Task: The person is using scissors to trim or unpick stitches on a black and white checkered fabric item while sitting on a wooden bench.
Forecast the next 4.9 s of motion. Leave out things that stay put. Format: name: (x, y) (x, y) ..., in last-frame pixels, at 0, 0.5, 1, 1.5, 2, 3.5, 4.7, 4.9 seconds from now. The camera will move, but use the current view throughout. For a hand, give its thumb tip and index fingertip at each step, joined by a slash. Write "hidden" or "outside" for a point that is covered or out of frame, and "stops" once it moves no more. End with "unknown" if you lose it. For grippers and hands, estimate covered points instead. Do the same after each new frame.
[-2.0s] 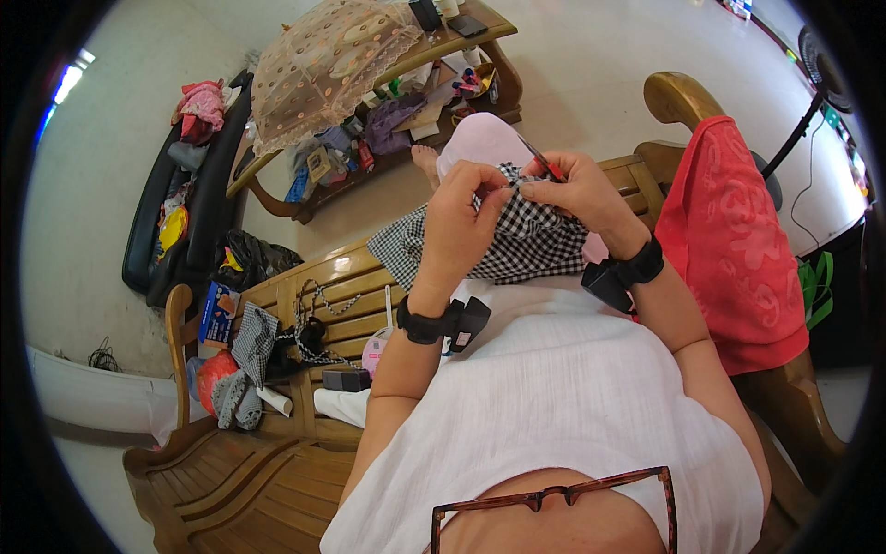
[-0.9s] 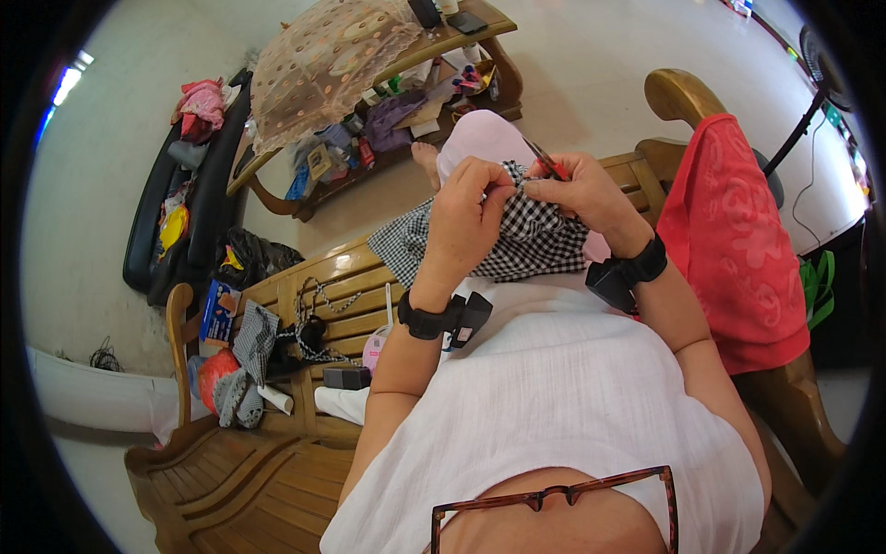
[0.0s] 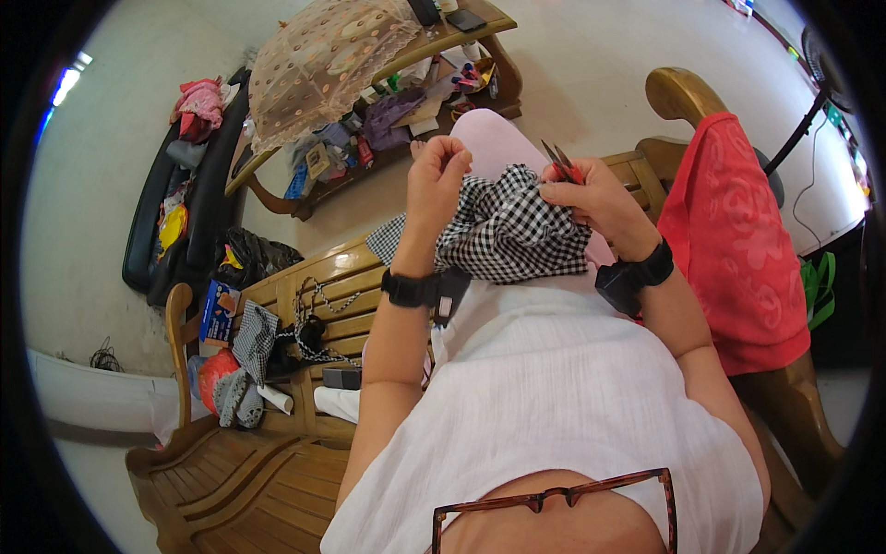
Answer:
black and white checkered fabric: (509, 230) (519, 229) (515, 230) (516, 235) (523, 225) (532, 220) (499, 252) (504, 250)
red-handled thread snips: (562, 166) (580, 176) (581, 180) (586, 198) (584, 158) (560, 145) (511, 173) (518, 174)
left hand: (466, 153)/(466, 156) (471, 139)/(468, 137) (461, 135)/(460, 137) (473, 174)/(469, 170) (405, 107)/(402, 108) (525, 170)/(530, 167) (478, 196)/(472, 178) (482, 191)/(476, 183)
right hand: (544, 190)/(543, 188) (560, 200)/(559, 195) (561, 205)/(560, 200) (570, 224)/(568, 216) (567, 176)/(566, 177) (540, 162)/(538, 158) (501, 193)/(505, 177) (502, 194)/(508, 177)

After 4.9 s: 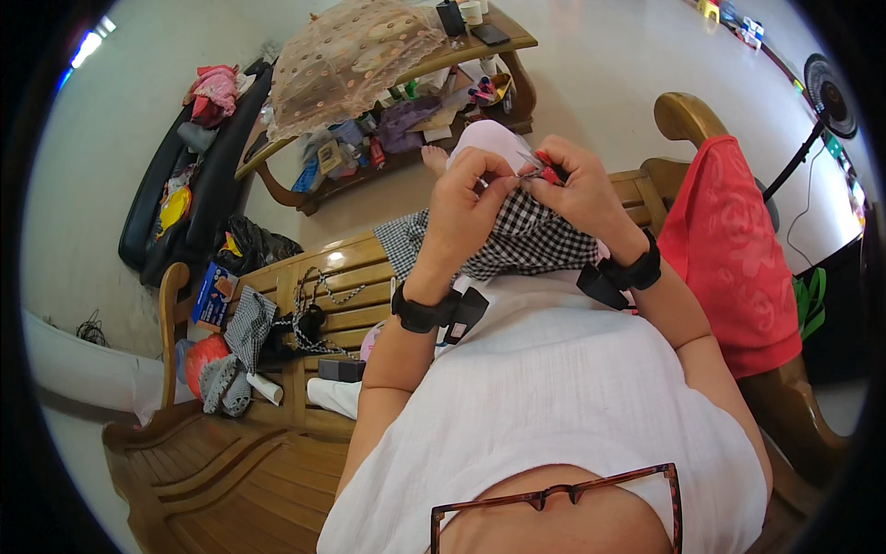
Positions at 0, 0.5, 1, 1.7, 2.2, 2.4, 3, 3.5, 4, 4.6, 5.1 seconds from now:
red-handled thread snips: (544, 169) (552, 164) (551, 168) (564, 164) (564, 172) (564, 172) (561, 172) (564, 171) stops
left hand: (510, 181)/(506, 173) (495, 173)/(491, 171) (509, 175)/(506, 175) (518, 195)/(512, 187) (501, 182)/(496, 182) (510, 192)/(503, 188) (508, 188)/(504, 187) (514, 192)/(512, 187) (516, 195)/(513, 190) (501, 183)/(498, 183) (527, 210)/(525, 205)
right hand: (528, 185)/(534, 171) (535, 186)/(534, 183) (536, 191)/(534, 185) (544, 185)/(542, 182) (540, 199)/(538, 194) (541, 195)/(537, 194) (538, 197)/(539, 196) (543, 196)/(543, 194) (545, 197)/(544, 197) (540, 206)/(541, 196) (554, 199)/(567, 186)

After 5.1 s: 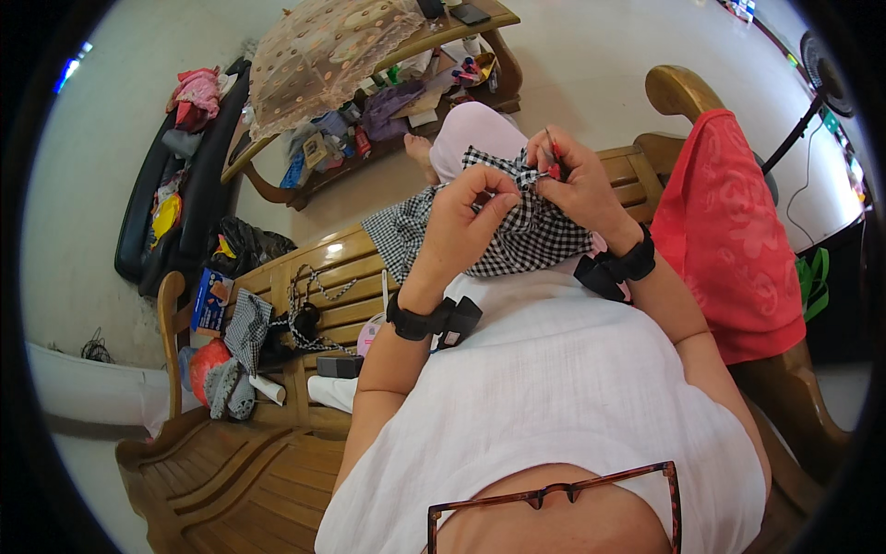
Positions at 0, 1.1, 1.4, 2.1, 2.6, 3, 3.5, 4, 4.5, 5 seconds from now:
black and white checkered fabric: (523, 231) (509, 236) (507, 229) (519, 229) (515, 222) (508, 221) (514, 210) (511, 198) (519, 183) (516, 189)
red-handled thread snips: (552, 161) (542, 170) (555, 161) (559, 154) (563, 148) (566, 144) (566, 127) (574, 165) (573, 167) (566, 151)
left hand: (511, 199)/(508, 194) (486, 188)/(482, 184) (464, 173)/(464, 174) (504, 186)/(504, 180) (485, 168)/(486, 171) (434, 150)/(432, 148) (398, 101)/(400, 106) (406, 40)/(407, 42) (411, 34)/(409, 28) (465, 75)/(471, 82)
right hand: (540, 185)/(553, 170) (525, 198)/(531, 178) (530, 188)/(526, 174) (533, 175)/(531, 172) (539, 171)/(537, 172) (544, 165)/(544, 167) (551, 145)/(550, 147) (560, 171)/(564, 172) (561, 170)/(571, 172) (549, 155)/(553, 162)

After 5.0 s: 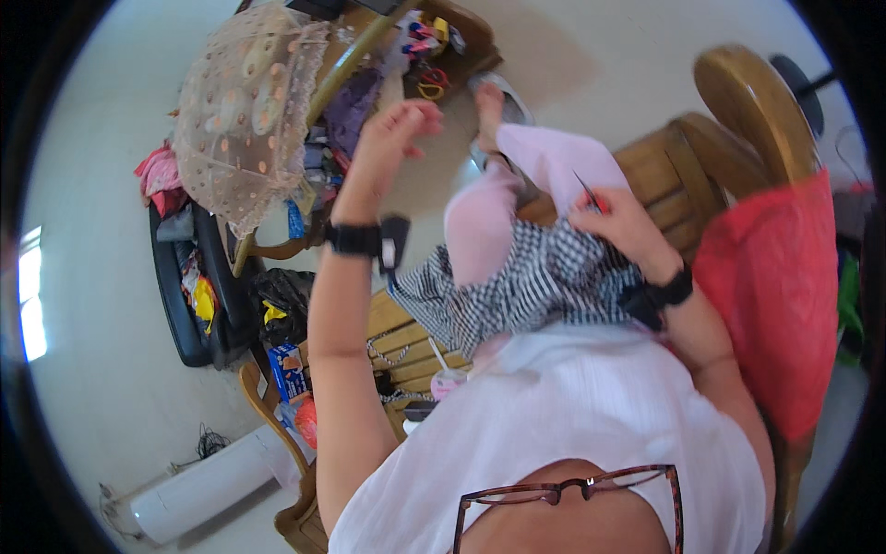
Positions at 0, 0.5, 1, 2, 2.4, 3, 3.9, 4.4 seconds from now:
black and white checkered fabric: (540, 281) (557, 337) (541, 400) (539, 359) stops
red-handled thread snips: (594, 199) (591, 259) (601, 360) (538, 329) (536, 336) (536, 327) (528, 323) (527, 330)
left hand: (418, 112)/(432, 109) (533, 312)/(531, 297) (475, 388)/(486, 382) (483, 321)/(489, 309) (483, 319)/(490, 307) (486, 322)/(493, 309) (501, 323)/(495, 304) (507, 325)/(508, 309)
right hand: (572, 218)/(579, 218) (560, 286)/(563, 275) (573, 379)/(584, 354) (533, 346)/(528, 314) (540, 346)/(532, 326) (542, 339)/(533, 317) (536, 337)/(530, 315) (532, 342)/(522, 323)

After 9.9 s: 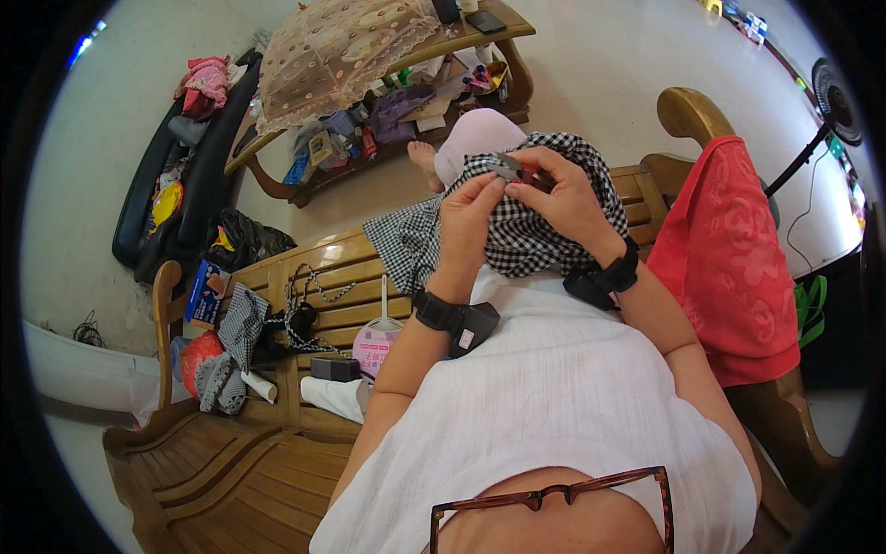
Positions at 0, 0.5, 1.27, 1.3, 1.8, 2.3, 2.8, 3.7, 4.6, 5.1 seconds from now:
red-handled thread snips: (515, 172) (525, 173) (521, 170) (521, 170) (533, 164) (524, 171) (533, 159) (538, 145) (535, 153) (530, 161)
left hand: (497, 184)/(503, 174) (488, 181)/(492, 167) (494, 180)/(496, 169) (494, 180)/(496, 169) (491, 177)/(494, 165) (493, 180)/(497, 169) (514, 193)/(517, 184) (504, 179)/(503, 167) (507, 174)/(500, 172) (498, 169)/(498, 175)
right hand: (513, 189)/(511, 161) (525, 190)/(523, 164) (518, 188)/(517, 161) (517, 188)/(517, 161) (527, 183)/(530, 158) (523, 188)/(522, 162) (521, 173)/(524, 143) (526, 169)/(522, 163) (524, 181)/(523, 170) (520, 190)/(521, 181)

